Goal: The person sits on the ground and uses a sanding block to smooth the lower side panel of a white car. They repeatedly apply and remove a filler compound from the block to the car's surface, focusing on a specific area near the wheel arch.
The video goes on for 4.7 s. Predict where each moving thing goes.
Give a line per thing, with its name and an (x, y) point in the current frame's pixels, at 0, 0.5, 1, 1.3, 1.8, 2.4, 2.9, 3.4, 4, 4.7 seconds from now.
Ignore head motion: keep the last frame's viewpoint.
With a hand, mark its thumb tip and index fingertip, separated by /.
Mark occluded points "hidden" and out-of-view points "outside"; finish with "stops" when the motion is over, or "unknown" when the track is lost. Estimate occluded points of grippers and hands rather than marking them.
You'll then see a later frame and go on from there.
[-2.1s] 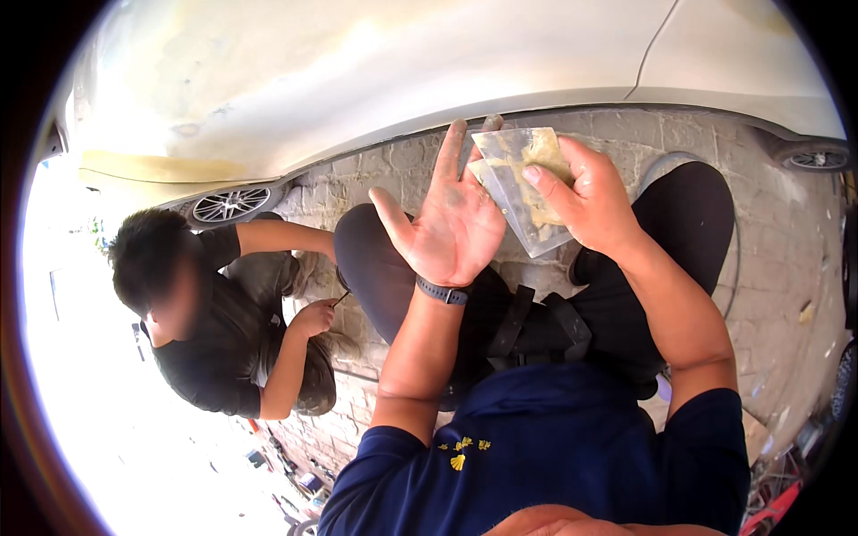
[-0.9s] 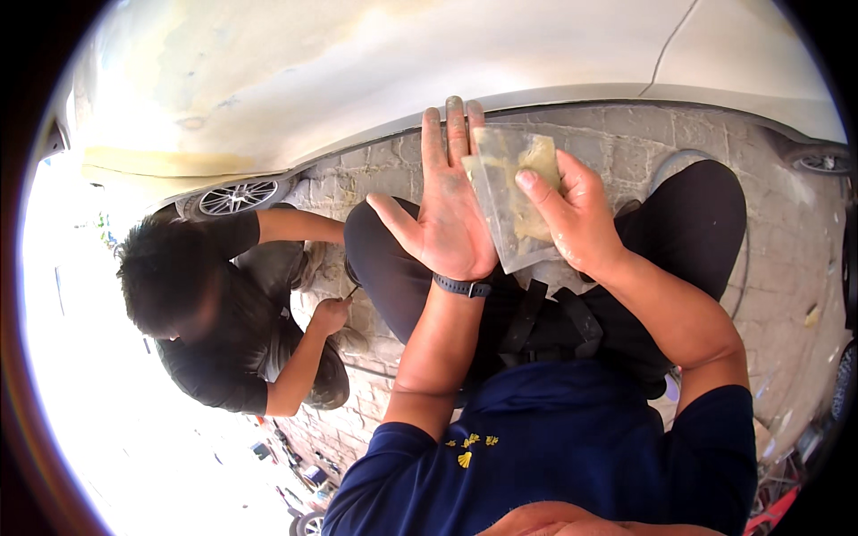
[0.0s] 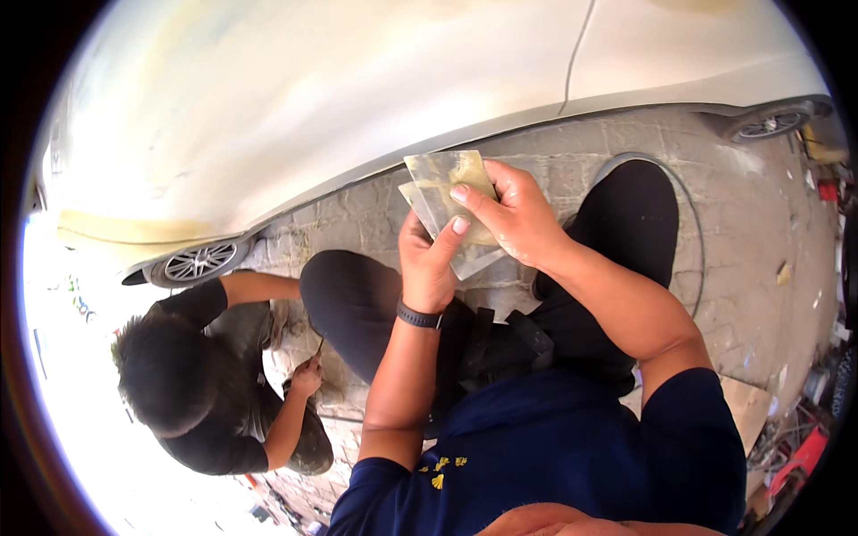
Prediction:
yellow filler-stained scraper: (453, 194) (463, 198) (484, 179) (496, 178) (495, 173) (480, 181) (491, 198) (478, 172) (508, 159) (502, 155)
gray metal scraper: (432, 218) (446, 212) (466, 197) (474, 201) (480, 201) (460, 207) (470, 214) (458, 188) (469, 164) (441, 202)
left hand: (446, 221)/(451, 194) (430, 213)/(432, 216) (417, 198)/(429, 199) (432, 194)/(447, 213) (451, 185)/(468, 207) (462, 209)/(459, 215) (375, 192)/(401, 177) (440, 206)/(466, 183) (404, 221)/(429, 173) (424, 221)/(430, 203)
right hand: (462, 188)/(456, 182) (468, 196)/(476, 187) (489, 180)/(493, 172) (497, 174)/(497, 165) (497, 173)/(493, 166) (481, 187)/(477, 181) (492, 186)/(486, 184) (523, 155)/(512, 155) (519, 144)/(515, 137) (502, 144)/(501, 148)

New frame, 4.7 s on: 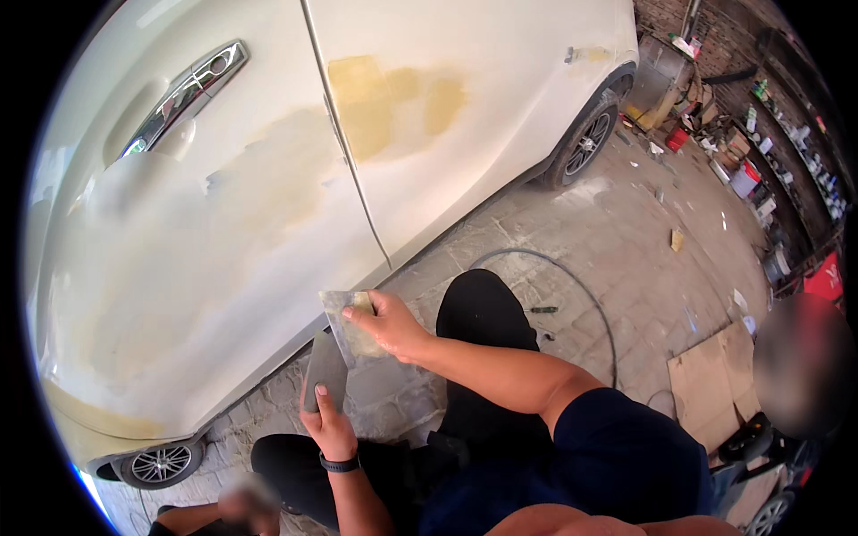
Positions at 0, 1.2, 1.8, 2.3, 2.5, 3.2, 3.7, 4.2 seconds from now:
yellow filler-stained scraper: (351, 322) (353, 338) (346, 296) (355, 345) (358, 331) (342, 364) (328, 382) (338, 376)
gray metal scraper: (326, 371) (349, 374) (329, 388) (303, 375) (325, 368) (330, 380) (321, 378) (313, 377)
left hand: (318, 389)/(320, 374) (352, 385)/(344, 363) (309, 387)/(319, 395) (275, 390)/(294, 385) (295, 390)/(309, 373) (290, 389)/(294, 383) (359, 384)/(325, 348) (283, 382)/(304, 345)
right hand: (347, 314)/(350, 316) (348, 337)/(353, 330) (347, 301)/(350, 301) (354, 341)/(363, 339) (348, 320)/(346, 318) (339, 370)/(351, 359) (341, 394)/(346, 387) (328, 365)/(321, 369)

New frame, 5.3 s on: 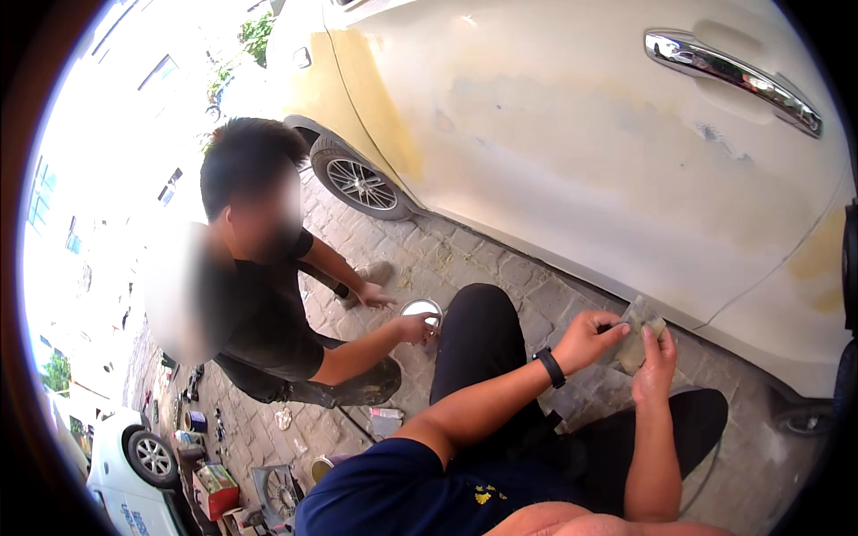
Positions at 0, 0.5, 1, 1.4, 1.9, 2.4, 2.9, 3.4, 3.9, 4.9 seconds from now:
yellow filler-stained scraper: (641, 335) (667, 337) (650, 334) (648, 328) (643, 325) (642, 326) (640, 328) (658, 340) (661, 335) (654, 343)
gray metal scraper: (627, 326) (650, 326) (633, 318) (631, 309) (629, 305) (626, 303) (626, 307) (645, 329) (642, 328) (630, 322)
left hand: (627, 329)/(622, 335) (622, 341)/(619, 348) (612, 330)/(616, 337) (608, 322)/(612, 331) (606, 319)/(609, 328) (602, 316)/(605, 325) (605, 319)/(607, 328) (626, 338)/(623, 351) (632, 330)/(626, 343) (611, 334)/(615, 344)
right hand: (648, 328)/(646, 318) (672, 324)/(674, 314) (655, 325)/(653, 308) (647, 322)/(651, 301) (643, 320)/(648, 302) (639, 321)/(643, 301) (640, 322)/(644, 300) (652, 340)/(661, 316) (657, 330)/(664, 313) (643, 335)/(650, 313)

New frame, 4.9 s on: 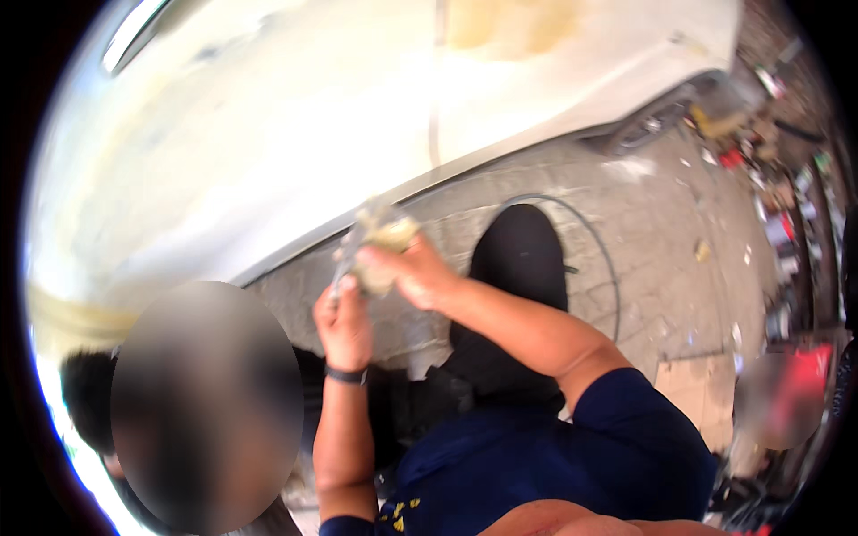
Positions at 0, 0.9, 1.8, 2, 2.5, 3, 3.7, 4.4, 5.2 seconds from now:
yellow filler-stained scraper: (383, 247) (335, 244) (329, 248) (336, 248) (341, 240) (363, 244) (393, 228) (399, 219) (397, 217)
gray metal scraper: (351, 251) hidden hidden hidden hidden (337, 245) (359, 237) stops
left hand: (345, 279)/(361, 280) (314, 277)/(332, 259) (314, 278)/(328, 264) (315, 276)/(331, 260) (316, 272)/(331, 255) (325, 276)/(344, 264) (357, 261)/(359, 245) (362, 266)/(345, 242) (363, 270)/(343, 241)
right hand: (364, 254)/(354, 229) (346, 283)/(331, 241) (345, 290)/(335, 254) (345, 283)/(333, 246) (349, 252)/(343, 248) (354, 243)/(347, 240) (389, 226)/(382, 216) (392, 215)/(384, 206) (392, 216)/(384, 206)

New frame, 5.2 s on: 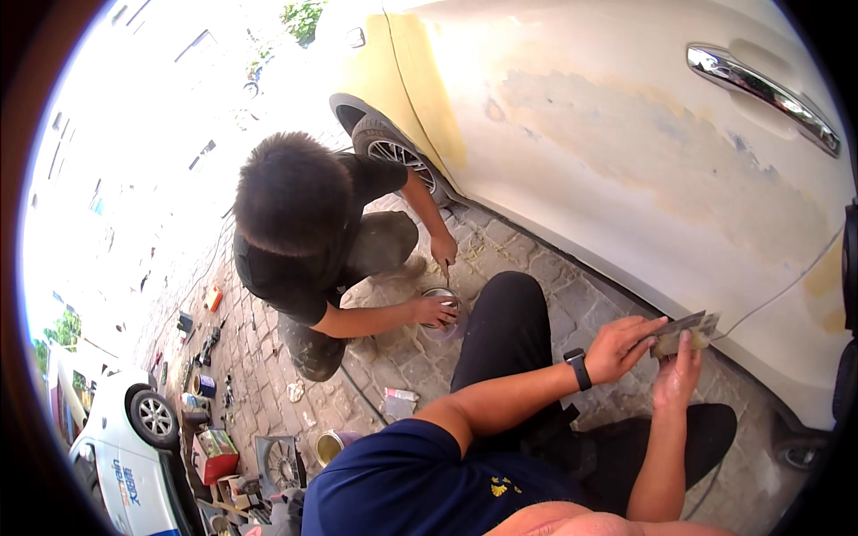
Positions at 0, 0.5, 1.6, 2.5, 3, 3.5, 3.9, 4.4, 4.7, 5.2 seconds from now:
yellow filler-stained scraper: (686, 338) (689, 335) (674, 332) (655, 338) (656, 343) (723, 336) (685, 337) (695, 338) (671, 336) (665, 335)
gray metal scraper: (674, 327) (676, 327) (659, 329) (635, 335) (635, 347) (656, 351) (647, 343) (651, 317) (649, 342) (646, 342)
left hand: (649, 341)/(665, 315) (650, 342)/(666, 317) (650, 345)/(660, 310) (635, 346)/(647, 329) (643, 362)/(645, 350) (656, 345)/(654, 344) (647, 322)/(643, 327) (640, 310)/(648, 307) (653, 346)/(659, 330) (652, 336)/(663, 325)
right hand: (687, 334)/(686, 322) (687, 334)/(686, 322) (672, 332)/(670, 322) (652, 337)/(658, 326) (644, 346)/(649, 337) (727, 333)/(730, 328) (693, 337)/(686, 339) (706, 333)/(703, 324) (668, 337)/(669, 332) (664, 336)/(660, 331)

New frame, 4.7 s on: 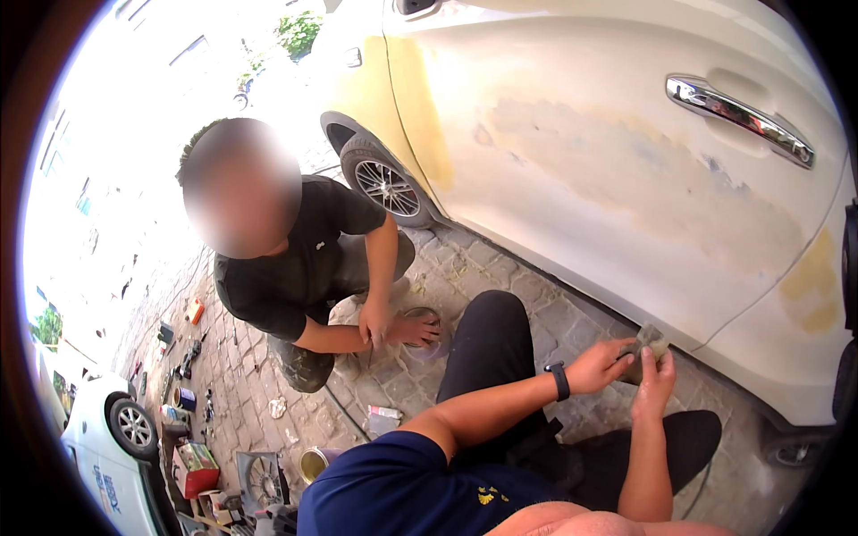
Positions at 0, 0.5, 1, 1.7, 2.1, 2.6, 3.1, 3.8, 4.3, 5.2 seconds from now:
gray metal scraper: (630, 354) (627, 353) (641, 337) (628, 344) (630, 339) (643, 333) (626, 344) (623, 343) (623, 344) (630, 332)
left hand: (634, 357)/(639, 342) (633, 347)/(643, 337) (627, 337)/(641, 318) (627, 349)/(630, 346) (624, 349)/(627, 344) (661, 370)/(627, 386) outside/(686, 529) outside outside/(680, 528) (659, 375)/(645, 390)
right hand: (648, 349)/(649, 344) (644, 347)/(640, 343) (674, 345)/(664, 335) (647, 348)/(644, 344) (646, 342)/(639, 344) (657, 339)/(650, 340) (645, 344)/(638, 347) stops

